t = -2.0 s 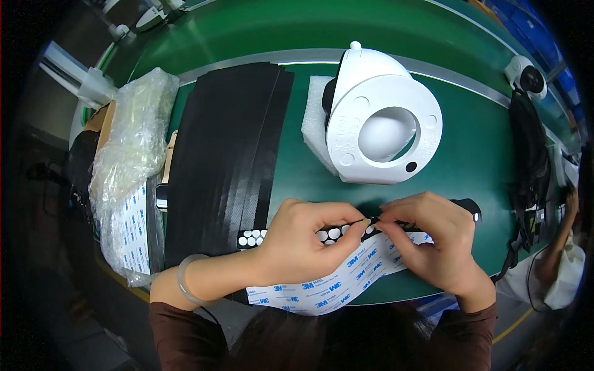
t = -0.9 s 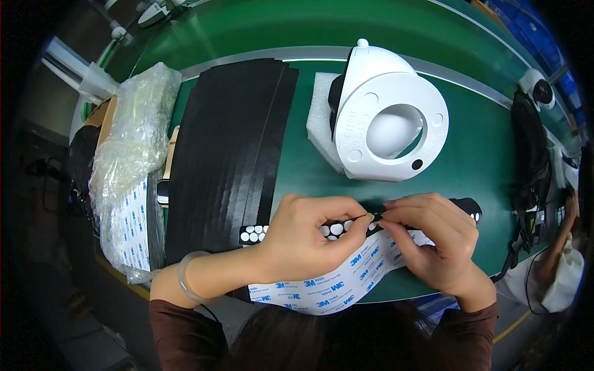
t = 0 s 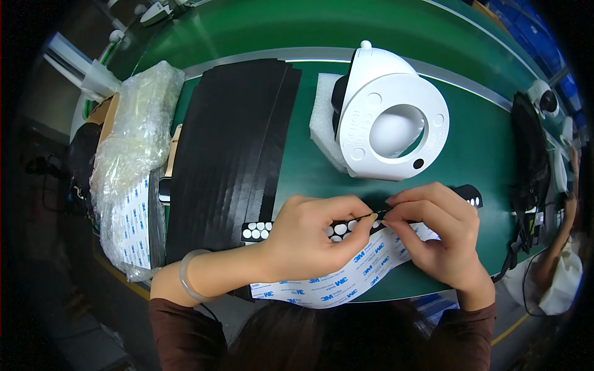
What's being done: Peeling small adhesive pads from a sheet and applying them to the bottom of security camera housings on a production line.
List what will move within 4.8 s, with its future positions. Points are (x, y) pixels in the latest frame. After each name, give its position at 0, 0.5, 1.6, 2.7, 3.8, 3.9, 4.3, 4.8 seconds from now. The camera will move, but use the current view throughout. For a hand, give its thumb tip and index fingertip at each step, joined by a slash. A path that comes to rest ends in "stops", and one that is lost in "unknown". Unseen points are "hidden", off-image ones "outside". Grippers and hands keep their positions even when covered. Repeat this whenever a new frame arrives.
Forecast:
adhesive pad sheet with 3M backing: (355, 249) (354, 249) (351, 235) (363, 235) (368, 242) stops
small round black pad: hidden hidden (371, 159) (345, 155) stops
left hand: (366, 224)/(368, 219) (365, 225)/(368, 219) (367, 214)/(358, 155) (362, 221)/(352, 198) (365, 221)/(365, 214) stops

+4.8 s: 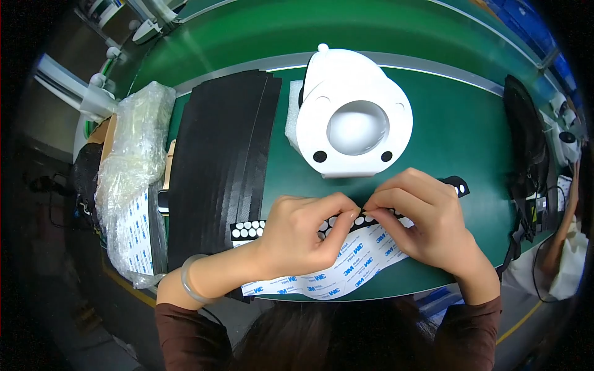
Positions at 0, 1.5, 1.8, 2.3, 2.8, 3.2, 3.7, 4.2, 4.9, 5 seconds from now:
adhesive pad sheet with 3M backing: (351, 244) (329, 233) (328, 233) (351, 244) (345, 243) (342, 244) (341, 244) (342, 245) (345, 241) (346, 240)
small round black pad: hidden (357, 110) (353, 110) (332, 108) stops
small round black pad: hidden hidden hidden hidden hidden hidden hidden (358, 215) (408, 117) (410, 119)
left hand: (350, 216)/(350, 216) (347, 213)/(291, 122) (345, 212)/(289, 123) (353, 230)/(342, 199) (346, 222)/(347, 216) (345, 223)/(346, 217) (347, 225)/(347, 218) (344, 225)/(347, 218) (340, 227)/(341, 217) (341, 227)/(341, 217)
right hand: (378, 213)/(381, 207) (355, 102)/(360, 97) (353, 105)/(360, 100) (432, 143)/(420, 108) (381, 222)/(379, 207) (374, 221)/(371, 211) (374, 222)/(374, 210) (373, 222)/(372, 212) (415, 114)/(417, 110) (417, 116)/(419, 114)

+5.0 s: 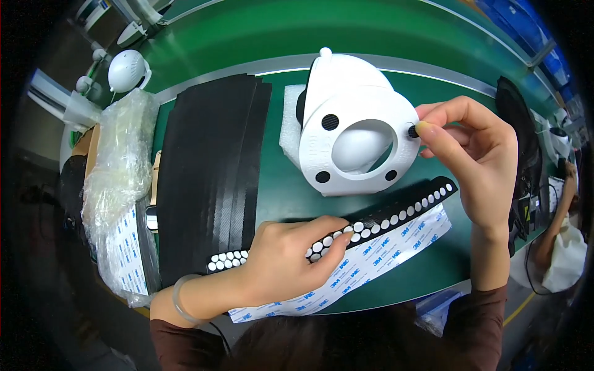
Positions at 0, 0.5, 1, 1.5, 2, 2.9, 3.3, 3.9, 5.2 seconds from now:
adhesive pad sheet with 3M backing: (344, 253) (342, 253) (343, 254) (343, 253) (335, 254) (329, 252) (341, 257) (316, 265) (337, 248)
white camera housing: (358, 124) (358, 124) (358, 124) (358, 124) (362, 126) outside (496, 44) stops
white camera housing: (129, 71) (129, 71) (129, 71) (129, 71) (129, 71) (129, 71) (129, 71) (181, 15) (366, 126)
left hand: (339, 240)/(338, 230) (342, 240)/(341, 231) (343, 240)/(342, 231) (342, 238)/(341, 228) (349, 238)/(349, 229) (320, 233)/(318, 225) (347, 240)/(347, 230) (358, 240)/(357, 230) (347, 229)/(343, 219)
right hand: (421, 128)/(421, 125) (415, 127)/(416, 123) (415, 129)/(418, 126) (423, 121)/(418, 69) (432, 105)/(415, 78) (344, 40)/(344, 43) (329, 48)/(319, 31) (244, 37)/outside (398, 47)/(392, 25)

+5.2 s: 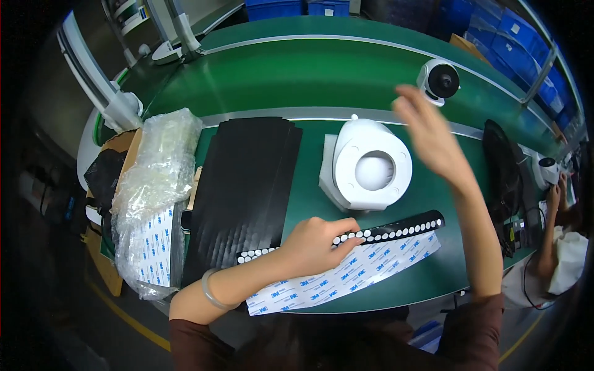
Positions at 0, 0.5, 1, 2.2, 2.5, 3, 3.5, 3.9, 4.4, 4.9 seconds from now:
adhesive pad sheet with 3M backing: (346, 260) (361, 259) (346, 267) (337, 267) (336, 268) (335, 259) (322, 260) (316, 260) (314, 261) (321, 266)
small round black pad: hidden hidden hidden hidden hidden hidden (366, 190) (368, 190) (367, 191) (353, 191)
left hand: (356, 243)/(352, 237) (363, 244)/(365, 238) (347, 256)/(344, 249) (349, 251)/(346, 250) (349, 250)/(347, 250) (341, 244)/(337, 211) (348, 244)/(340, 187) (349, 244)/(342, 184) (348, 244)/(343, 185) (351, 249)/(352, 245)
right hand: (399, 109)/(397, 91) (427, 365)/outside (380, 250)/(374, 239) (370, 247)/(371, 241) (370, 247)/(372, 240) (391, 232)/(392, 224) (373, 188)/(374, 186) (372, 186)/(374, 183) (370, 188)/(374, 188) (394, 241)/(390, 230)

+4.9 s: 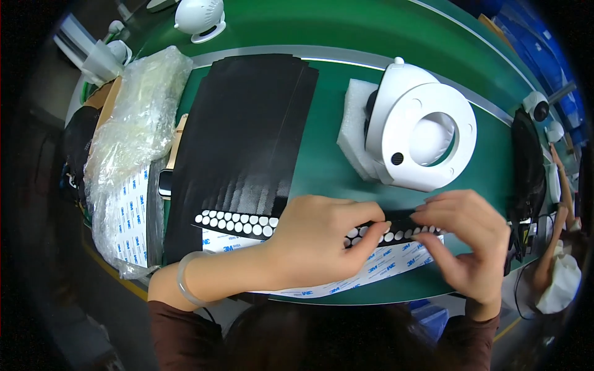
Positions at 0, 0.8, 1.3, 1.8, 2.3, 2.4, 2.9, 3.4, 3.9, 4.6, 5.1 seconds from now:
adhesive pad sheet with 3M backing: (334, 249) (346, 254) (349, 254) (353, 248) (350, 248) (350, 248) (348, 249) (351, 258) (349, 260) (350, 247) (345, 244)
small round black pad: hidden hidden hidden hidden hidden hidden hidden hidden (383, 237) (427, 120) (418, 118)
left hand: (374, 231)/(375, 225) (375, 231)/(373, 230) (374, 232)/(373, 231) (369, 225)/(358, 153) (369, 228)/(363, 145) unknown
right hand: (430, 228)/(430, 215) (401, 233)/(403, 226) (402, 242)/(408, 234) (461, 177)/(461, 172) (452, 174)/(455, 169) (452, 174)/(455, 169) (476, 165)/(492, 148) (406, 243)/(412, 231) (404, 242)/(410, 233) (455, 126)/(459, 120) (439, 117)/(441, 114)

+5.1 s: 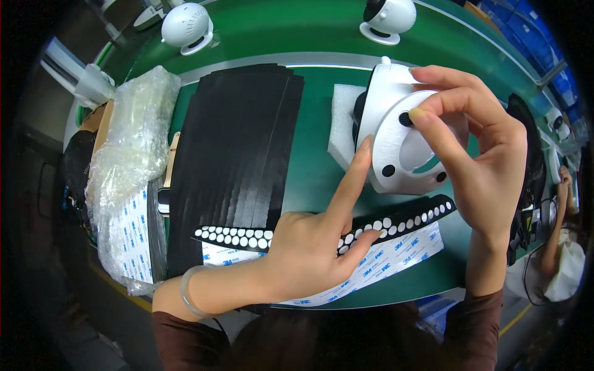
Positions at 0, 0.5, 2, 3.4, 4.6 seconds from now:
adhesive pad sheet with 3M backing: (339, 252) (339, 255) (340, 267) (342, 263) (334, 267)
white camera housing: (408, 128) (408, 128) (408, 128) (408, 128) outside
small round black pad: hidden hidden (382, 235) (459, 135) hidden
left hand: (367, 240)/(360, 147) (369, 238)/(360, 147) (366, 241)/(365, 236) (363, 241)/(364, 237) (364, 249)/(367, 243)
right hand: (423, 119)/(426, 115) (432, 106)/(454, 107) (397, 238)/(402, 231) (467, 134)/(465, 132) (298, 22)/(292, 20)

